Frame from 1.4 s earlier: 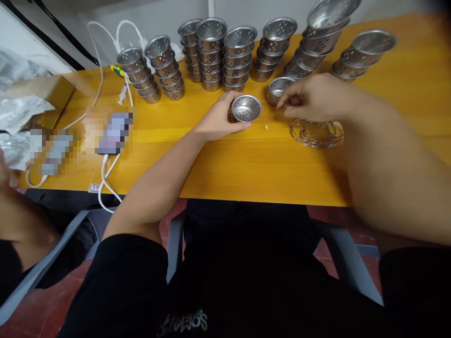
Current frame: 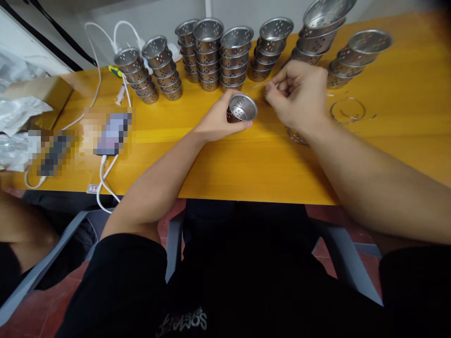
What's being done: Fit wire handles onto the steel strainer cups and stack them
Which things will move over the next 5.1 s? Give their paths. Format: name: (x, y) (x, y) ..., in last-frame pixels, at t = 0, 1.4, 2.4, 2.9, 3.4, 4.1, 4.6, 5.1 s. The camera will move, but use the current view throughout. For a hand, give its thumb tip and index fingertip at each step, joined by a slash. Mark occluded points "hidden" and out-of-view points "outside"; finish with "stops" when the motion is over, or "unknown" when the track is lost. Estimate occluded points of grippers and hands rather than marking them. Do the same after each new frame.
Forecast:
perforated steel strainer cup: (242, 109) (243, 109) (219, 87) (226, 93) stops
curved wire handle: (264, 89) (249, 98) (249, 89) (237, 120) (228, 145) (237, 150) (230, 145) (243, 147)
left hand: (254, 121)/(248, 96) (259, 120)/(249, 101) (236, 84)/(224, 76) (245, 91)/(232, 81) (248, 92)/(232, 80) (242, 95)/(229, 84) (248, 98)/(232, 83) (246, 98)/(233, 83)
right hand: (264, 86)/(263, 92) (251, 101)/(242, 101) (288, 73)/(270, 76) (232, 118)/(228, 99) (244, 127)/(227, 119) (260, 152)/(262, 152) (249, 154)/(249, 156) (257, 158)/(264, 153)

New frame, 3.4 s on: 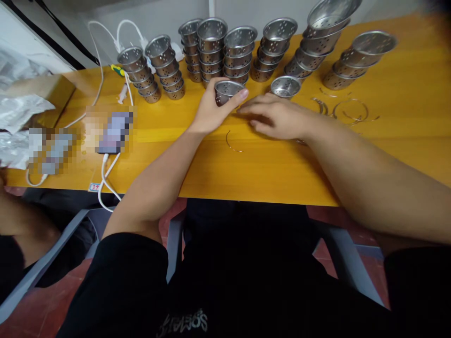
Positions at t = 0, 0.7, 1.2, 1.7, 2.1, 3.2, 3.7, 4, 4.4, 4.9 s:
perforated steel strainer cup: (229, 93) (228, 94) (228, 94) (229, 94) (230, 93) (231, 97) (235, 98) (236, 98) (239, 101) (244, 103)
curved wire handle: (230, 145) (238, 150) (232, 145) (245, 147) (247, 145) (277, 122) (277, 122) (277, 122) (277, 122) hidden
curved wire handle: hidden hidden hidden hidden hidden (305, 117) (300, 101) (274, 96) (261, 86) (254, 91)
left hand: (251, 92)/(235, 79) (245, 95)/(232, 84) (251, 97)/(235, 83) (249, 98)/(236, 82) (248, 100)/(236, 81) (250, 102)/(234, 87) (248, 109)/(239, 85) (251, 106)/(241, 83) (250, 110)/(244, 87) (254, 113)/(245, 89)
right hand: (246, 127)/(230, 118) (262, 152)/(264, 152) (251, 154)/(251, 155) (259, 158)/(266, 153) (260, 142)/(265, 139) (310, 118)/(308, 121) (313, 106)/(306, 103) (274, 93)/(276, 92) (250, 86)/(255, 86) (232, 131)/(233, 108)

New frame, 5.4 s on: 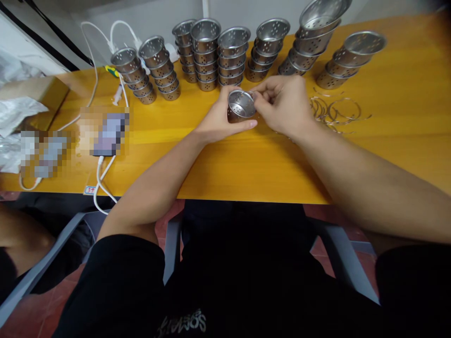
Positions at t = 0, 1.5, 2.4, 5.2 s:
perforated steel strainer cup: (241, 105) (234, 102) (254, 79) (280, 77)
perforated steel strainer cup: (361, 47) (361, 47) (361, 47) (243, 105)
curved wire handle: (248, 96) (239, 96) (256, 81) hidden
left hand: (254, 121)/(245, 90) (243, 110)/(238, 88) (246, 108)/(239, 84) (246, 128)/(245, 88)
right hand: (236, 98)/(234, 88) (236, 104)/(245, 97) (253, 99)/(253, 94) (238, 127)/(234, 78)

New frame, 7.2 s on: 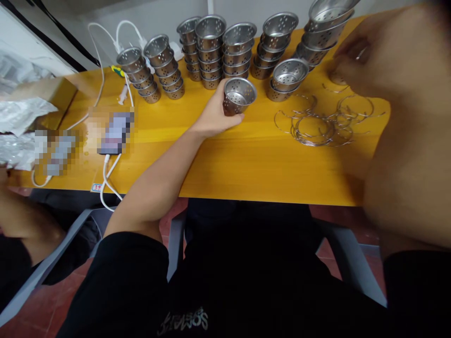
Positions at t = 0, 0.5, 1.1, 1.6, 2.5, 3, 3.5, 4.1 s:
perforated steel strainer cup: (238, 96) (240, 99) (237, 100) (246, 105) (248, 109) (242, 105) (243, 104) (236, 98)
curved wire handle: (334, 88) (273, 88) (264, 95) (254, 104) (251, 104) (246, 109) (244, 108) (240, 101)
left hand: (245, 108)/(241, 75) (246, 107)/(243, 80) (251, 115)/(245, 86) (253, 124)/(248, 89) (258, 131)/(254, 101) (254, 124)/(248, 96) (253, 117)/(248, 95) (251, 114)/(243, 81)
right hand: (308, 85)/(308, 85) (277, 90)/(271, 91) (264, 93)/(265, 97) (243, 103)/(257, 100) (245, 97)/(252, 99) (250, 109)/(255, 106) (245, 114)/(253, 107) (242, 116)/(240, 108)

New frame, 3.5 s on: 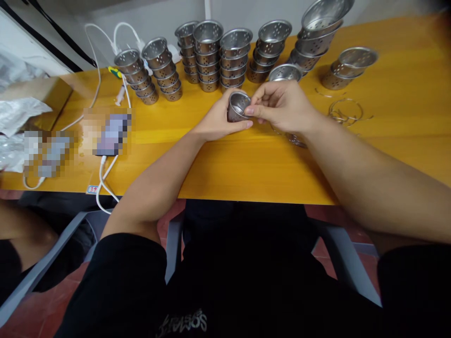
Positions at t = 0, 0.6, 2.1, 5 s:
perforated steel strainer cup: (240, 106) (233, 100) (301, 49) (288, 65)
perforated steel strainer cup: (354, 61) (354, 61) hidden (244, 103)
curved wire handle: (241, 111) (237, 104) (303, 48) hidden
left hand: (250, 119)/(245, 98) (248, 116)/(240, 84) (241, 109)/(237, 85) (250, 115)/(244, 93)
right hand: (242, 117)/(250, 110) (239, 118)/(237, 111) (293, 73)/(300, 63) (265, 115)/(266, 95)

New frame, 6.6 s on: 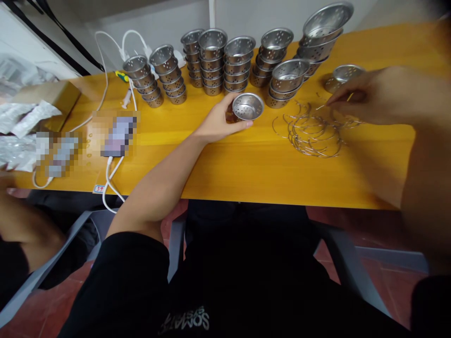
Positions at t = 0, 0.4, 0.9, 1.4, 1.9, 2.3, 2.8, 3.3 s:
perforated steel strainer cup: (247, 108) (238, 106) (238, 100) (238, 104) stops
curved wire handle: (324, 107) (301, 100) (263, 89) (255, 99) (255, 93) (256, 94) (253, 92) (254, 98)
left hand: (250, 126)/(247, 99) (247, 121)/(240, 93) (246, 107)/(242, 82) (255, 118)/(246, 88) (251, 116)/(244, 90) (250, 118)/(244, 89) (255, 118)/(248, 88) (250, 122)/(244, 94)

